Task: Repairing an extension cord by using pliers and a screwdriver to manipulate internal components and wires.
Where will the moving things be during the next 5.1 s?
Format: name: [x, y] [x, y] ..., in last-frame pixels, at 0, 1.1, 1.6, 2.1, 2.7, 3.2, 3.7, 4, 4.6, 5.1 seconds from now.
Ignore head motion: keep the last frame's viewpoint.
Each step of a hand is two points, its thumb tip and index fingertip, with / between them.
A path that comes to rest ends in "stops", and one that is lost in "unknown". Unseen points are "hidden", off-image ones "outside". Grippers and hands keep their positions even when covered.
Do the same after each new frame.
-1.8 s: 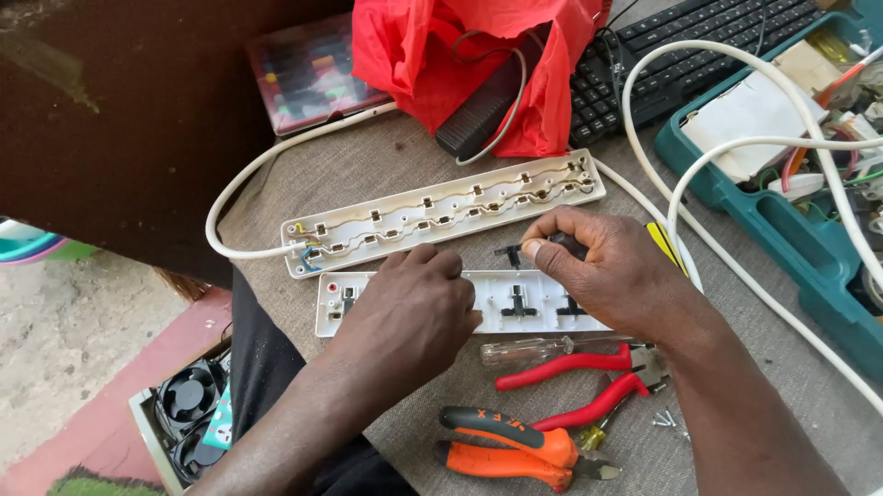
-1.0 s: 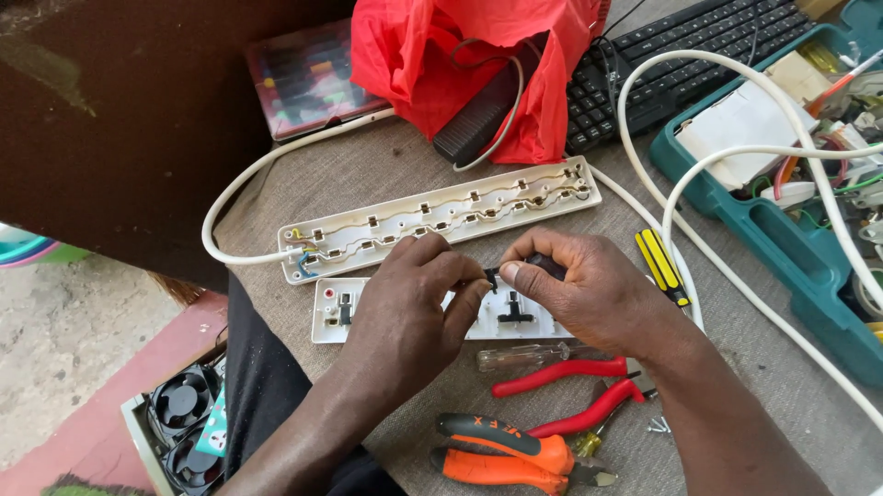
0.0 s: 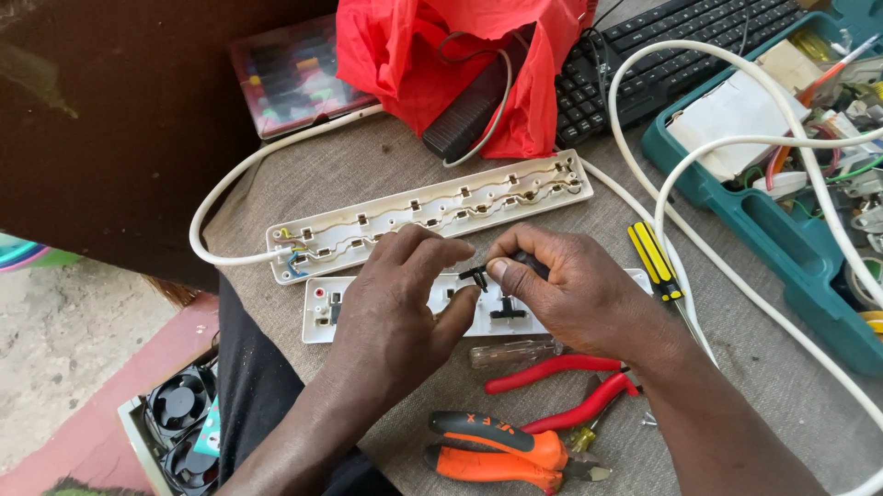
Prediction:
white power strip cover: [480, 306] [480, 306] [470, 307] [473, 311] [481, 309] [480, 305] [469, 296] [471, 304] [469, 308] [459, 315]
small black T-shaped socket shutter: [476, 276] [506, 252] [518, 254] stops
translucent purple tester screwdriver: [530, 265] [530, 238] [509, 217] [524, 199] [542, 193] [491, 399] [547, 431] [577, 334] [613, 384] [539, 418]
orange and grey cutting pliers: [517, 453] [517, 453] [517, 453] [517, 453] [517, 453] [517, 453] [517, 453] [517, 453] [517, 453] [550, 447]
left hand: [474, 291]/[467, 254] [409, 283]/[418, 259] [420, 341]/[389, 279] [437, 341]/[410, 267] [440, 340]/[408, 274] [438, 344]/[404, 279] [434, 339]/[397, 278] [441, 352]/[397, 281] [433, 356]/[392, 278] [525, 476]/[516, 429]
right hand: [492, 266]/[491, 279] [522, 243]/[524, 257] [529, 243]/[534, 259] [580, 249]/[571, 218] [605, 245]/[599, 225] [487, 449]/[486, 420] [514, 391]/[530, 391] [597, 260]/[600, 267] [596, 339]/[598, 353] [564, 315]/[561, 300]

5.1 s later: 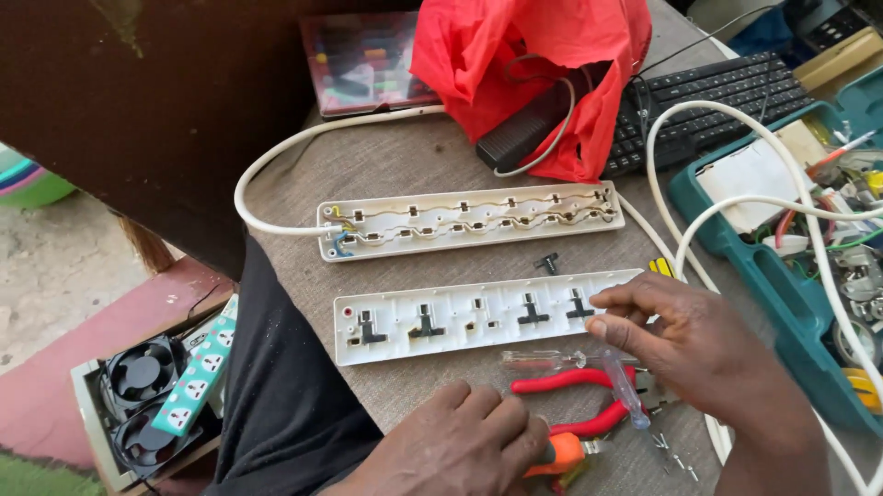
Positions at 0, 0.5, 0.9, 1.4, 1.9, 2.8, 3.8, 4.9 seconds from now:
orange and grey cutting pliers: [555, 453] [531, 394] [496, 336] [580, 351] [527, 352] [536, 291] [504, 290] [477, 274]
left hand: [544, 475]/[536, 429] [496, 412]/[504, 391] [480, 385]/[508, 320] [441, 348]/[429, 251] [527, 467]/[511, 337] [461, 355]/[424, 277] [459, 349]/[423, 273] [461, 345]/[424, 279]
right hand: [595, 327]/[591, 314] [618, 365]/[588, 392] [506, 435]/[478, 417] [651, 319]/[647, 309] [627, 372]/[630, 335] [580, 307]/[579, 249] [548, 322]/[535, 261] [490, 282]/[464, 189]

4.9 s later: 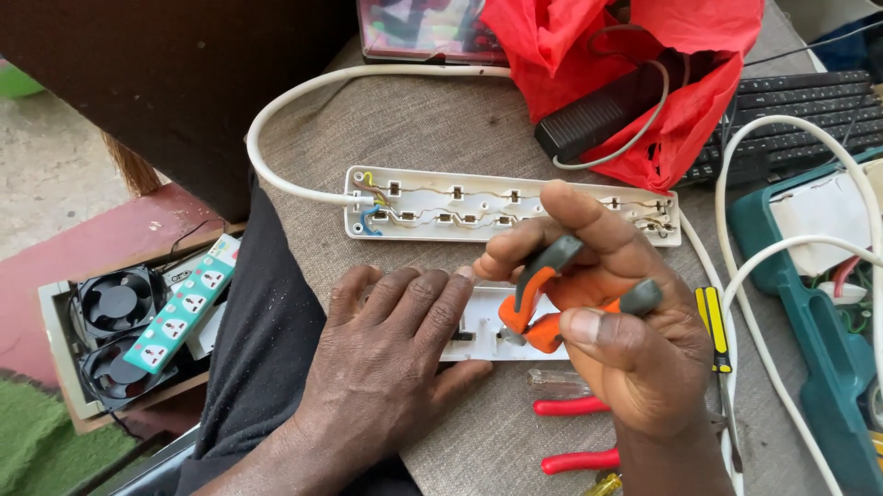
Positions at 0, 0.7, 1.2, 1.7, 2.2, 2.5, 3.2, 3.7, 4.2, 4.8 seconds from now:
white power strip cover: [508, 324] [509, 322] [520, 315] [531, 317] [524, 319] [520, 321] [513, 320] [511, 317] [512, 316] [529, 321]
orange and grey cutting pliers: [555, 306] [579, 314] [614, 320] [610, 306] [596, 326] [593, 343] [575, 346] [573, 348] [558, 343] [600, 367]
right hand: [578, 326]/[553, 195] [647, 304]/[550, 286] [667, 289]/[607, 306] [745, 247]/[662, 249] [628, 308]/[702, 288] [633, 337]/[722, 340] [612, 355]/[701, 272] [656, 346]/[683, 308] [699, 353]/[645, 337] [766, 389]/[698, 358]

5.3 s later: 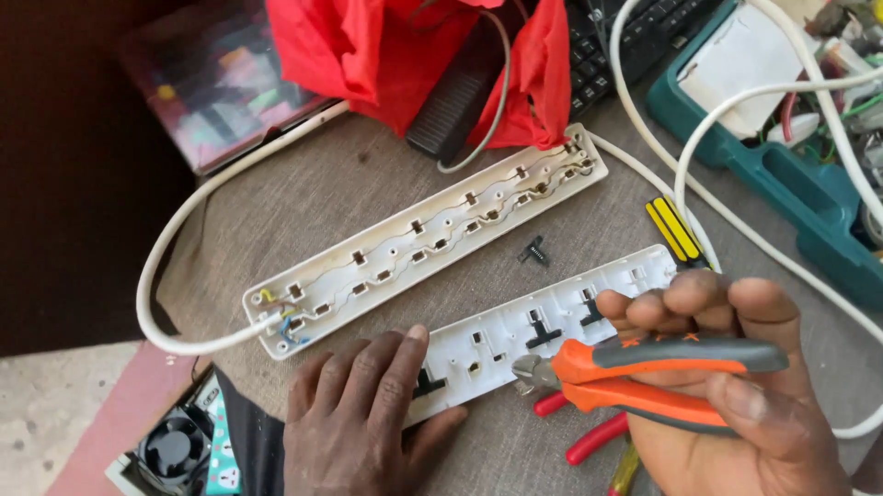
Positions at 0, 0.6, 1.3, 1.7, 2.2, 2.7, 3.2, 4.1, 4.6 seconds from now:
white power strip cover: [499, 344] [519, 322] [518, 337] [513, 330] [508, 328] [507, 334] [513, 331] [520, 335] [528, 329]
orange and grey cutting pliers: [621, 378] [691, 474] [591, 385] [561, 364] [534, 327] [557, 307] [606, 327] [623, 388] [574, 461]
left hand: [468, 405]/[419, 328] [460, 393]/[428, 303] [455, 407]/[441, 333] [458, 400]/[444, 335] [456, 402]/[439, 333] [456, 400]/[443, 336] [460, 392]/[444, 330] [460, 433]/[442, 325] [504, 466]/[503, 402]
right hand: [723, 389]/[745, 295] outside/[795, 394] [668, 428]/[681, 317] [617, 402]/[619, 306] [581, 319]/[536, 297] [634, 307]/[569, 316] [782, 278]/[691, 279] [710, 435]/[725, 376] outside/[694, 396]

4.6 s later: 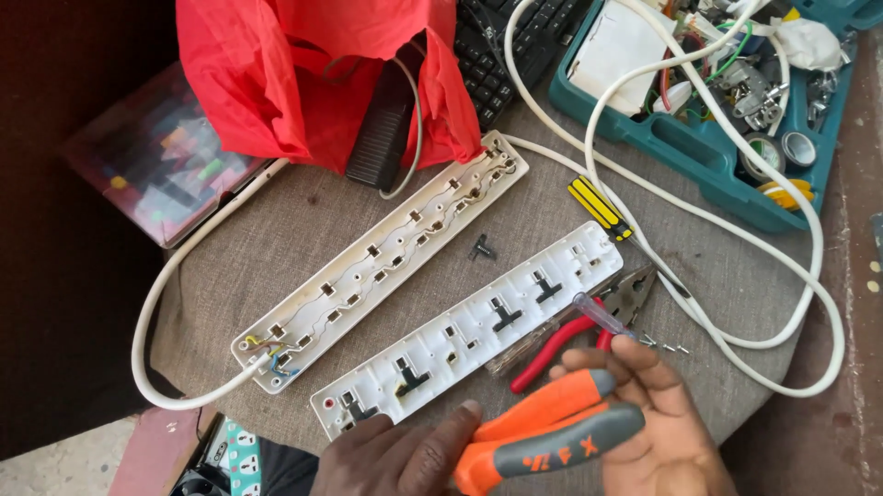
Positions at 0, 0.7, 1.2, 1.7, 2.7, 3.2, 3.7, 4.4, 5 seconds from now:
orange and grey cutting pliers: [531, 435] [556, 343] [501, 311] [492, 312] [503, 327] [485, 316] [482, 317] [483, 352] [485, 351]
left hand: [475, 457]/[465, 401] [427, 414]/[388, 344] [427, 412]/[390, 344] [426, 411]/[394, 345] stops
right hand: [683, 457]/[622, 348] [598, 314]/[626, 282] [522, 311]/[542, 250] [506, 310]/[521, 254] [565, 283]/[534, 299] [494, 322]/[490, 228] [504, 319]/[476, 247] [486, 374]/[443, 346] [535, 324]/[483, 336]

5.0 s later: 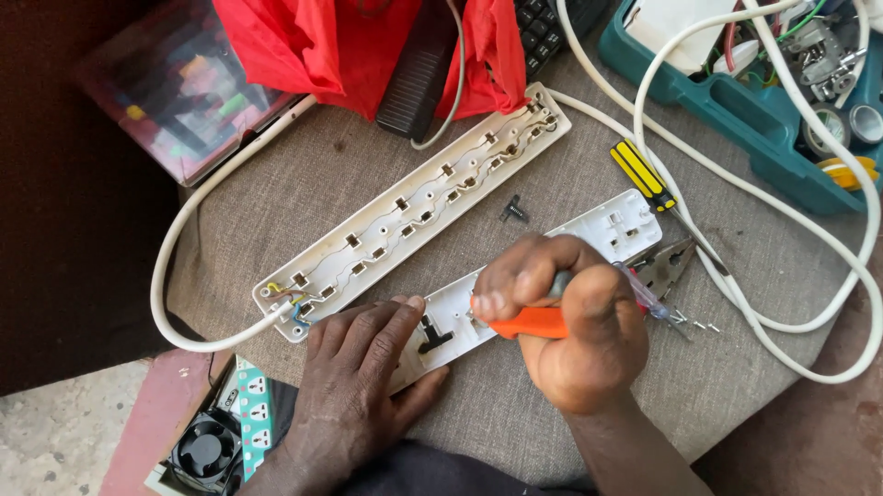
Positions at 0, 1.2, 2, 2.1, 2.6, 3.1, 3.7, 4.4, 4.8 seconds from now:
orange and grey cutting pliers: [531, 314] [562, 293] [543, 325] [538, 324] [525, 302] [531, 292] [543, 293] [622, 336] [571, 299]
right hand: [595, 286]/[526, 299] [631, 277]/[639, 248] [618, 343]/[608, 310] [613, 341]/[597, 311] [580, 294]/[547, 255] [592, 269]/[552, 228] [643, 240]/[573, 253] [699, 331]/[731, 268] [590, 290]/[655, 277]

